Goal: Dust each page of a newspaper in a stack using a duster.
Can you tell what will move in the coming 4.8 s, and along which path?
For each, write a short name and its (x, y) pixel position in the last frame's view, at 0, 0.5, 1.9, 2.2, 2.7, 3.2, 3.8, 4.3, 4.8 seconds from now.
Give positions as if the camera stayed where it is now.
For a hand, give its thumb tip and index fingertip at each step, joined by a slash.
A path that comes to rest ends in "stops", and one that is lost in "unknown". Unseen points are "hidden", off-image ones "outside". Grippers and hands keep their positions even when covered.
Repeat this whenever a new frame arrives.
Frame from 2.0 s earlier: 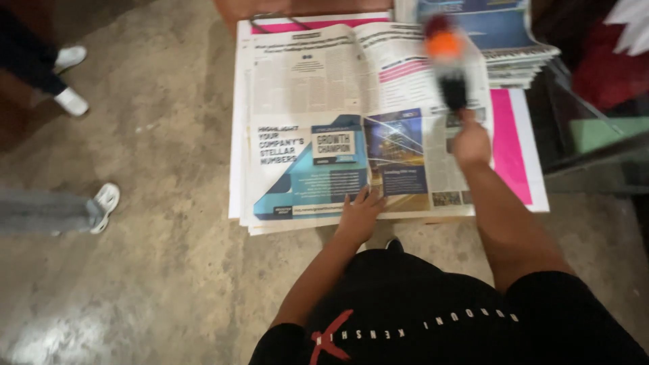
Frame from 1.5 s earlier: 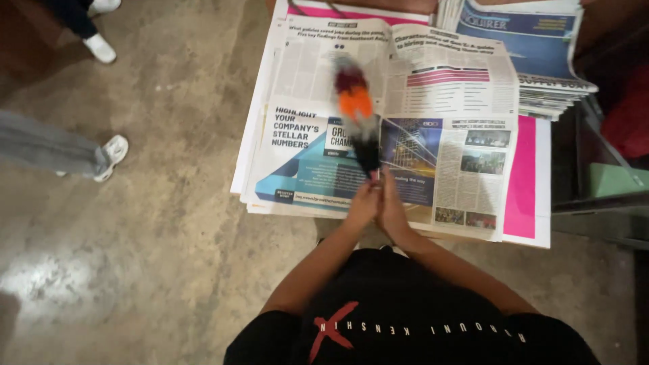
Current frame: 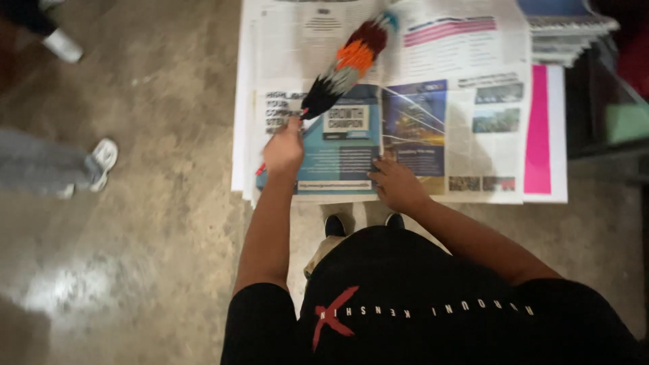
multicolored feather duster: (331, 87) (289, 55) (590, 84) (590, 84) (590, 84) (590, 84) (590, 84) (572, 84) (478, 153)
open newspaper: (383, 91) (383, 91) (399, 92) (402, 92) (407, 94) (409, 96) (394, 98) (388, 97) (397, 97)
left hand: (295, 132)/(294, 121) (291, 117)/(290, 106) (445, 192)/(444, 190) (450, 197)/(446, 194) (496, 209)/(479, 150) (366, 182)/(365, 173) (309, 192)/(299, 186) (289, 192)/(278, 186) (418, 204)/(424, 186)
right hand: (379, 188)/(372, 173) (382, 186)/(377, 169) (554, 130)/(559, 128) (557, 130)/(563, 121) (539, 84)/(543, 88) (451, 116)/(452, 86) (464, 138)/(465, 112) (556, 140)/(568, 131) (499, 218)/(498, 203)

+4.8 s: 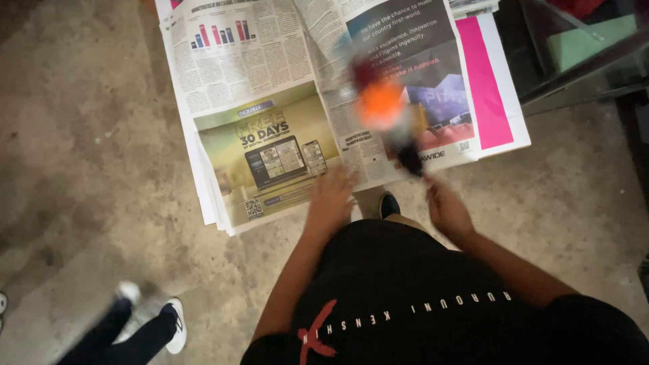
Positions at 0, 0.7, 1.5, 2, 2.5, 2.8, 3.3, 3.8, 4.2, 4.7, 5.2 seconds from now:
multicolored feather duster: (398, 136) (373, 124) (342, 49) (254, 166) (218, 201) (240, 140) (212, 116) (280, 79) (427, 51) (493, 22) (478, 34)
left hand: (351, 200)/(352, 182) (357, 202)/(363, 180) (362, 179)/(349, 158) (276, 219)/(269, 210) (243, 257)/(237, 252) (233, 201)/(226, 195) (196, 178)/(184, 163) (295, 149)/(301, 139) (378, 193)/(386, 167) (375, 186)/(373, 187) (367, 183)/(364, 176)
right hand: (431, 194)/(428, 179) (420, 175)/(412, 152) (380, 123)/(383, 102) (330, 203)/(313, 184) (325, 202)/(316, 191) (326, 203)/(318, 191) (323, 196)/(317, 188) (324, 187)/(324, 163) (440, 138)/(439, 129) (499, 111)/(506, 85) (444, 101)/(448, 100)

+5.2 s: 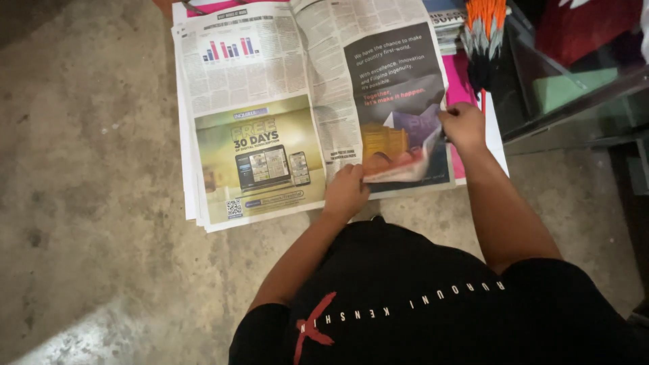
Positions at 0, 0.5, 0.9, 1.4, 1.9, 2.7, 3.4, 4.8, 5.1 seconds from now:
open newspaper: (314, 106) (311, 107) (299, 103) (303, 108) (306, 113) (314, 111) (294, 117) hidden hidden
left hand: (363, 182)/(360, 175) (339, 184)/(339, 174) (258, 201)/(259, 193) (216, 216)/(213, 212) (211, 219)/(202, 217) (338, 177)/(331, 144) (229, 152)/(185, 152) (342, 198)/(335, 164) (326, 198)/(323, 168)
right hand: (441, 113)/(445, 113) (370, 88)/(349, 84) (314, 173)/(307, 150) (312, 176)/(315, 147) (318, 156)/(319, 160) (456, 105)/(473, 89) (319, 63)/(329, 63) unknown

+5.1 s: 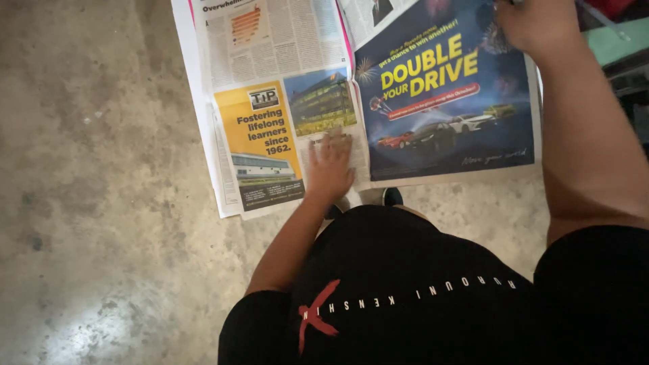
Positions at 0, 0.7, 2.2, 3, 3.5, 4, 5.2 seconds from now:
multicolored feather duster: (523, 11) (530, 16) (490, 133) (443, 17) (334, 74) (294, 155) (249, 119)
left hand: (359, 173)/(354, 140) (365, 181)/(375, 159) (367, 178)/(375, 160) (361, 177)/(373, 158) (373, 149)/(370, 135) (290, 219)/(287, 212) (246, 179)/(242, 168)

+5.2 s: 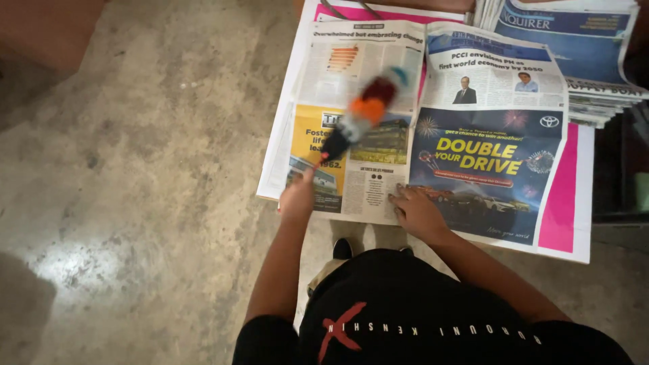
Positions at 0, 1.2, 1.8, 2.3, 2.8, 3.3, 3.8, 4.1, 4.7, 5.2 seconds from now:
multicolored feather duster: (347, 132) (564, 142) outside stops
open newspaper: (418, 124) (418, 124) (418, 124) (420, 126) (430, 128) (447, 131) (436, 125) (437, 129) (434, 129) (455, 134)
left hand: (307, 182)/(307, 171) (456, 238)/(472, 219) (445, 222)/(443, 223) (453, 213)/(453, 198) (488, 236)/(499, 194) (395, 200)/(397, 199) (346, 208)/(345, 204) (336, 202)/(333, 198) (319, 194)/(308, 193) (320, 191)/(314, 193)
right hand: (399, 212)/(390, 199) (515, 230)/(518, 220) (589, 210)/(608, 193) (564, 179)/(564, 179) (539, 145)/(537, 143) (578, 132)/(627, 127) (560, 111)/(559, 95) (513, 84)/(520, 59) unknown

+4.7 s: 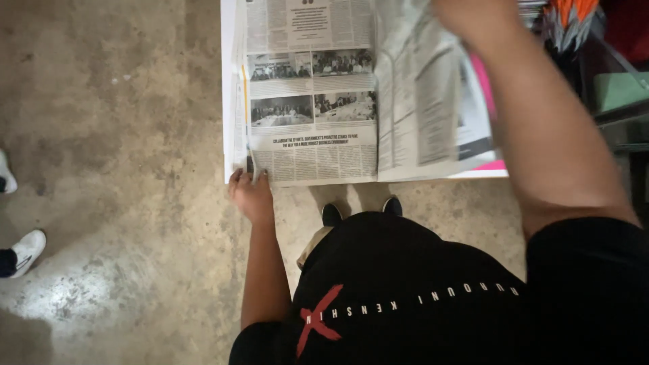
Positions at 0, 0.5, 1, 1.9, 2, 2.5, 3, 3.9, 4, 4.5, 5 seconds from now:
multicolored feather duster: (566, 39) (566, 39) (566, 39) (566, 39) (566, 39) (586, 78) (452, 178) (417, 111) (432, 84) (530, 31) (457, 37)
open newspaper: (375, 81) (384, 86) (388, 91) stops
left hand: (263, 174)/(252, 176) (263, 172)/(258, 174) (377, 191)/(385, 157) (379, 198)/(389, 176) (381, 196)/(390, 175) (376, 197)/(389, 175) (376, 194)/(388, 173) (372, 195)/(388, 173) (373, 193)/(387, 172) (375, 193)/(389, 172) (390, 184)/(390, 161)

